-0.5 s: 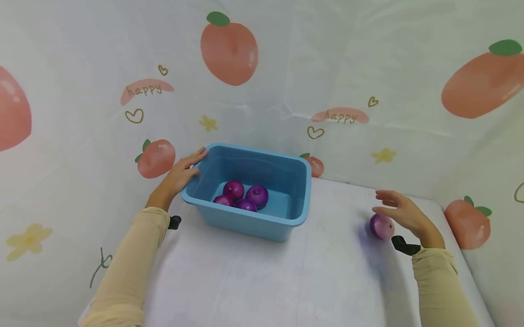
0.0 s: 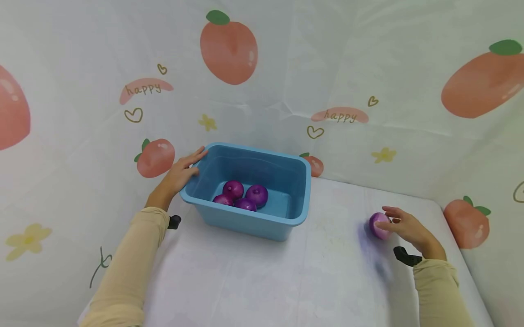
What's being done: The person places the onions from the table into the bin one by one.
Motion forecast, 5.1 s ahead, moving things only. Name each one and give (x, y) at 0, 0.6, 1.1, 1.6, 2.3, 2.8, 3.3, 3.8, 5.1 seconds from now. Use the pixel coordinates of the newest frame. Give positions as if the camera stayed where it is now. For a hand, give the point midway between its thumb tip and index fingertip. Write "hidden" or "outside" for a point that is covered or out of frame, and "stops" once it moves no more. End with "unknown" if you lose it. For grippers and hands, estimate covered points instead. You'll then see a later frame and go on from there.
purple onion: (380, 225) (378, 225) (380, 215) (372, 203) (329, 167) (276, 161) (243, 167) (238, 175) (240, 188)
right hand: (380, 218) (376, 224) (382, 212) (368, 201) (328, 166) (271, 160) (238, 165) (233, 174) (239, 175)

